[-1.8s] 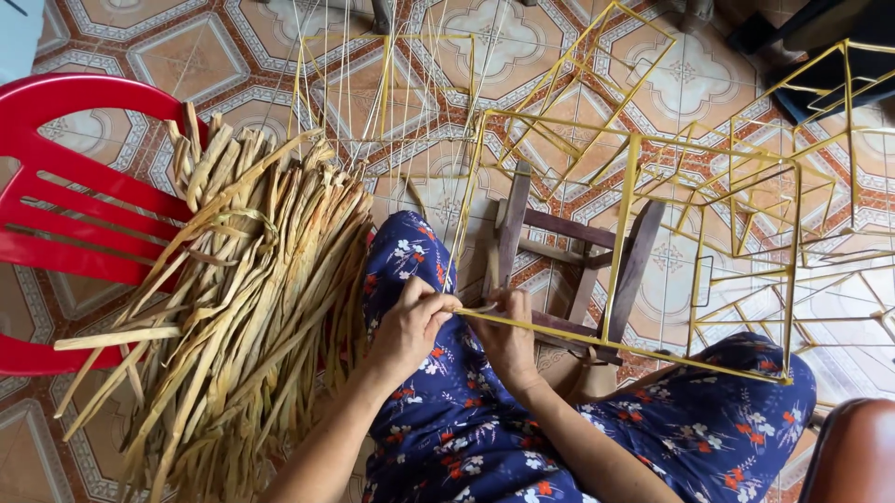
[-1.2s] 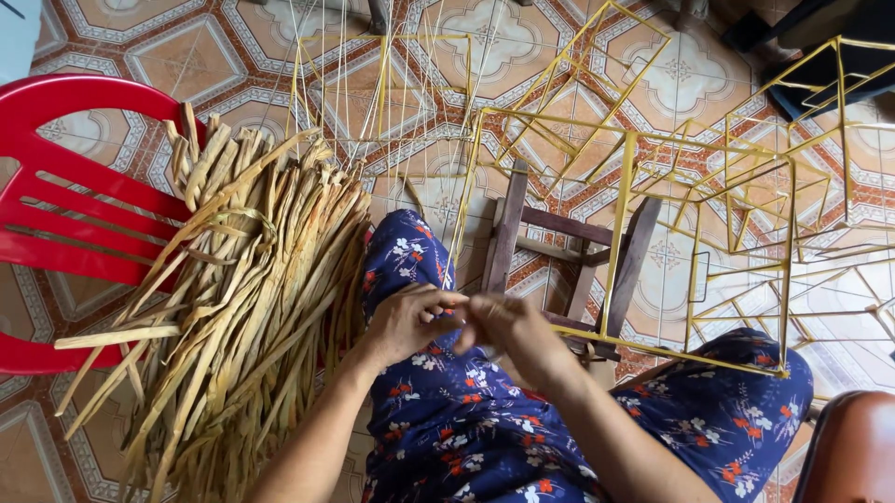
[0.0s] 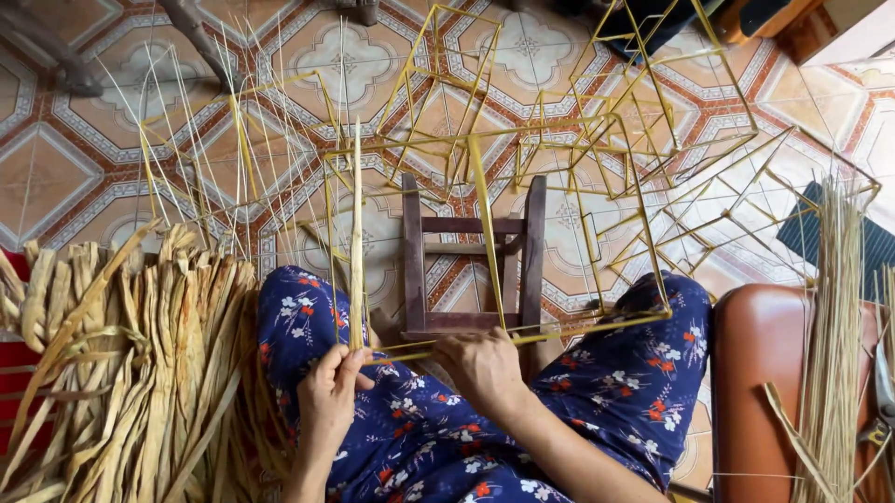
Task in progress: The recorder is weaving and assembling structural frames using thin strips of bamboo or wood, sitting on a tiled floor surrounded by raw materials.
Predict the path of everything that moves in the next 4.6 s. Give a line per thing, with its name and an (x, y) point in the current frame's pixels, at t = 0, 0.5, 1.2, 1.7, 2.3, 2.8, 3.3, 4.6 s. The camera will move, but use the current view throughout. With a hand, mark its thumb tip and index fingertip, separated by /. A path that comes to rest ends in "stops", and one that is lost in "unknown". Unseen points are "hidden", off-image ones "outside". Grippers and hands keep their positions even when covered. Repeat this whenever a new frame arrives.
yellow rectangular wire basket frame: (489, 240) (488, 242) (492, 242) (503, 237) (500, 239) (489, 229) (481, 228) (482, 222)
flat tapered dried fiber strip: (357, 238) (379, 236) (388, 245) (406, 233) (387, 229) (360, 213) (359, 221) (353, 220)
left hand: (358, 349)/(367, 353) (364, 357)/(370, 365) (364, 365)/(369, 375) (369, 339)/(375, 349) (361, 341)/(370, 349) (355, 334)/(359, 331) (351, 334)/(355, 337) (351, 327)/(353, 329)
right hand: (433, 355)/(438, 347) (477, 387)/(472, 376) (509, 332)/(501, 333) (499, 347)/(495, 339) (538, 343)/(547, 329) (675, 341)/(680, 315) (830, 411)/(836, 415) unknown

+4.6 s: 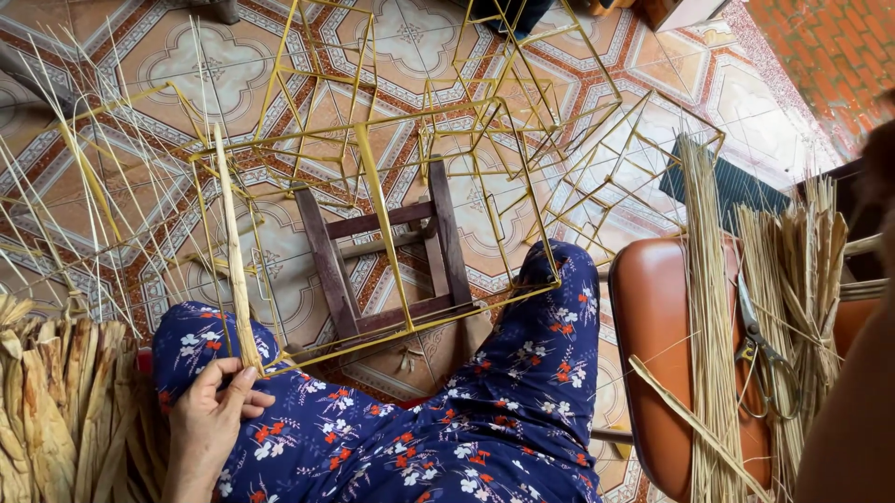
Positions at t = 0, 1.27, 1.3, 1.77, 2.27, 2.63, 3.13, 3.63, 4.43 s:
flat tapered dried fiber strip: (234, 251) (241, 254) (241, 254) (237, 255) (235, 249) (238, 250) (239, 246) (242, 234) (220, 229)

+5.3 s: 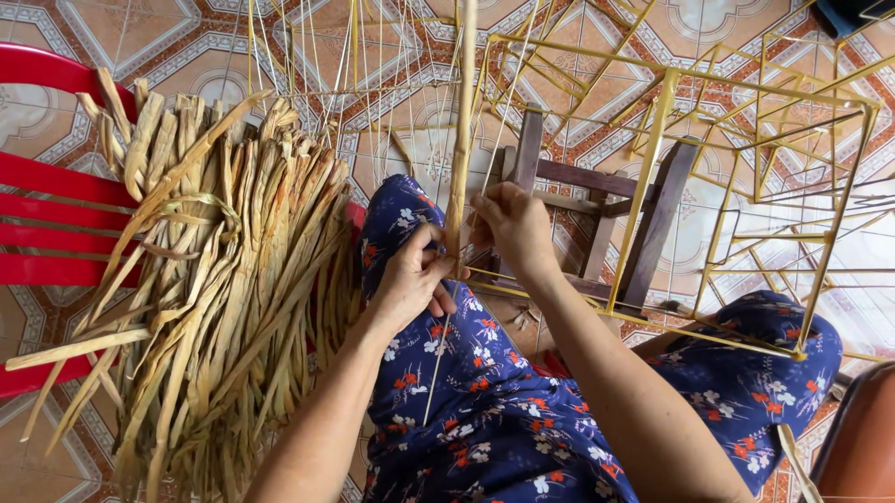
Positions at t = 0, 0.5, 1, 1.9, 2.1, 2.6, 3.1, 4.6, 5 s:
yellow rectangular wire basket frame: (650, 198) (648, 199) (649, 204) (647, 204) (641, 203) (642, 205) (644, 204) (616, 198) (617, 205)
flat tapered dried fiber strip: (463, 133) (476, 150) (473, 177) (503, 221) (508, 232) (484, 312) (525, 173) (481, 225) (483, 229)
thin pale bamboo stick: (488, 179) (470, 207) (485, 208) (460, 214) (453, 214) (440, 213) (450, 210) (434, 181) (439, 179)
left hand: (452, 256)/(454, 251) (453, 260)/(439, 197) (447, 262)/(462, 233) (463, 278)/(459, 273) (468, 270)/(460, 272) (458, 266)/(452, 261) (481, 284)/(477, 283) (469, 272)/(465, 277) (471, 275)/(465, 280)
right hand: (477, 198)/(476, 207) (499, 277)/(489, 288) (445, 269)/(453, 236) (549, 245)/(505, 242) (503, 306)/(484, 303) (492, 321)/(489, 340) (659, 232)/(614, 217) outside outside

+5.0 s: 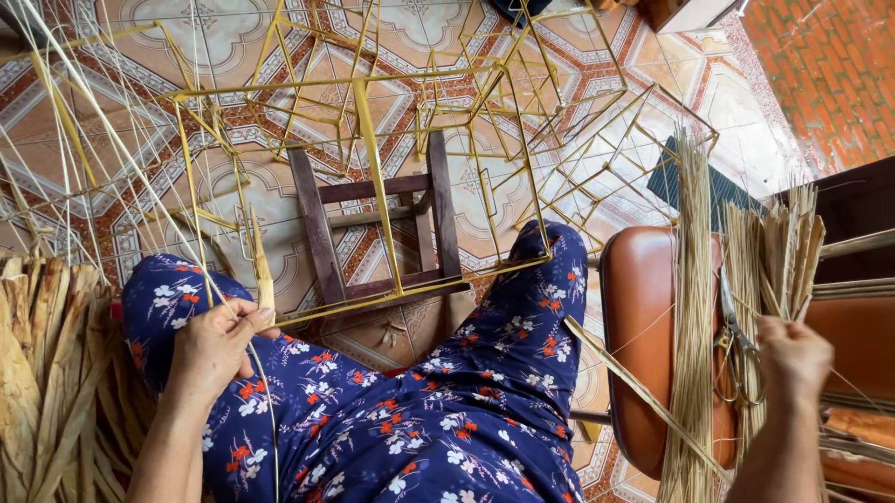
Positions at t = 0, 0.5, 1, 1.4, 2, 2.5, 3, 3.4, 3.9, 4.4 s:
yellow rectangular wire basket frame: (375, 193) (374, 191) (368, 188) (368, 188) (368, 188) (368, 188) (387, 172) (380, 173) stops
flat tapered dried fiber strip: (262, 265) (261, 271) (274, 285) (274, 285) (274, 285) (274, 285) (268, 267) (258, 265) (254, 274) (262, 253)
thin pale bamboo stick: (185, 240) (175, 238) (188, 232) (179, 259) (179, 259) (179, 259) (197, 264) (192, 266) (189, 265) (185, 255)
thin pale bamboo stick: hidden hidden hidden (459, 311) (419, 267) (367, 224) (324, 189) (272, 208) (253, 226) (216, 247)
left hand: (267, 313)/(269, 321) (265, 315)/(267, 319) (270, 314)/(258, 281) (434, 334)/(455, 317) (412, 371)/(439, 373) (263, 328)/(249, 298) (260, 298)/(265, 300) (251, 299)/(255, 304) (247, 298)/(254, 300) (251, 298)/(250, 291)

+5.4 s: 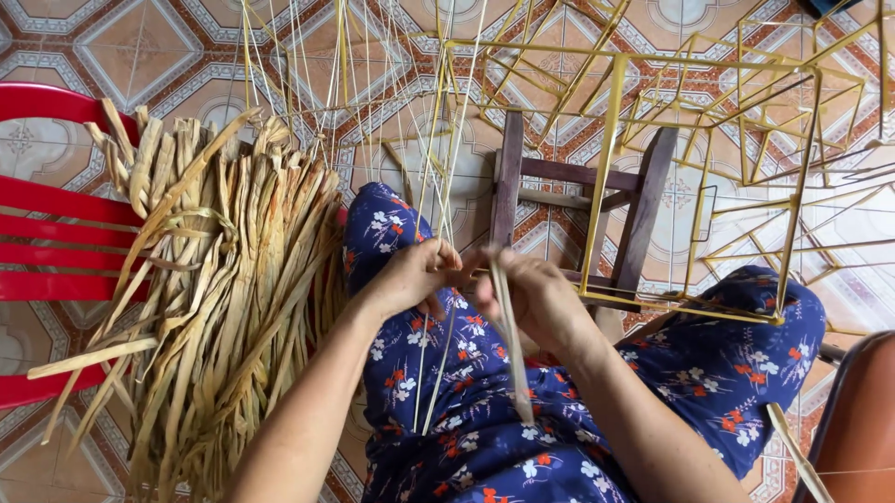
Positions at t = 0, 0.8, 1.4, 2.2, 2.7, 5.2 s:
yellow rectangular wire basket frame: (615, 179) (616, 183) (609, 188) (595, 186) stops
flat tapered dried fiber strip: (509, 328) (493, 302) (532, 211) (509, 240) stops
thin pale bamboo stick: (422, 203) (428, 201) (423, 205) (442, 222) stops
thin pale bamboo stick: (449, 196) (444, 200) (468, 205) (463, 221) stops
left hand: (467, 277)/(460, 269) (444, 255)/(442, 246) (478, 280)/(476, 286) (473, 274)/(473, 277) stops
right hand: (510, 254)/(475, 262) (512, 316)/(505, 331) (681, 285)/(637, 276) outside outside outside

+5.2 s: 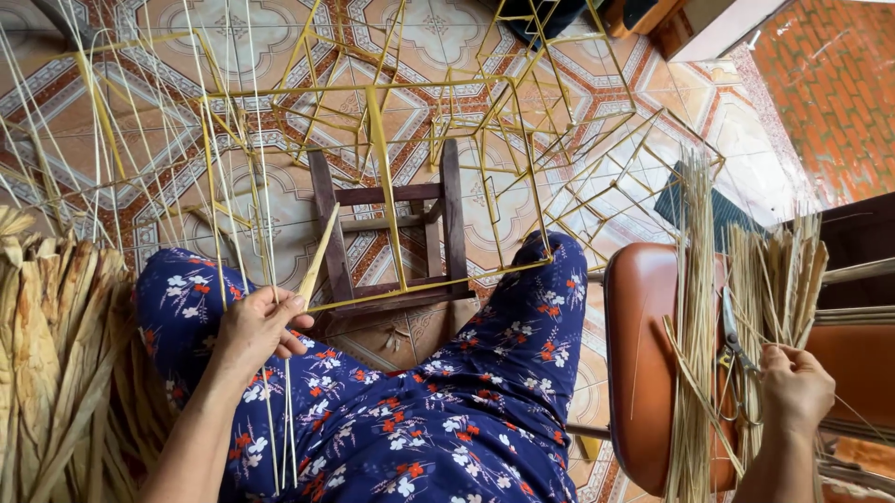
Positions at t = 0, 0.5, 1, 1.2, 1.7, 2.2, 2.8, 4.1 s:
yellow rectangular wire basket frame: (383, 193) (379, 191) (383, 181) (388, 179) (396, 169) (393, 168) (393, 174) (387, 176)
flat tapered dried fiber strip: (319, 257) (314, 261) (302, 251) (303, 228) (283, 239) (285, 252) (306, 274) (344, 317)
thin pale bamboo stick: (238, 254) (230, 250) (208, 257) (212, 261) (214, 262) (212, 260) stops
thin pale bamboo stick: (270, 249) (265, 242) (264, 240) (264, 246) (234, 248) (233, 247) (238, 249) (240, 247)
thin pale bamboo stick: hidden hidden hidden hidden (304, 205) (284, 212) (302, 232) (283, 237)
left hand: (297, 300)/(301, 305) (278, 292)/(267, 268) (295, 299)/(298, 302) (292, 292)/(298, 300) (287, 289)/(296, 290) (289, 285)/(290, 288) (294, 293)/(309, 294) (299, 288)/(308, 297)
right hand: (775, 352)/(771, 350) (762, 323)/(761, 319) (615, 132)/(600, 123) (471, 87)/(462, 85) (298, 192)/(300, 201) (285, 222)/(284, 226) (306, 303)/(303, 273) (361, 310)/(367, 325)

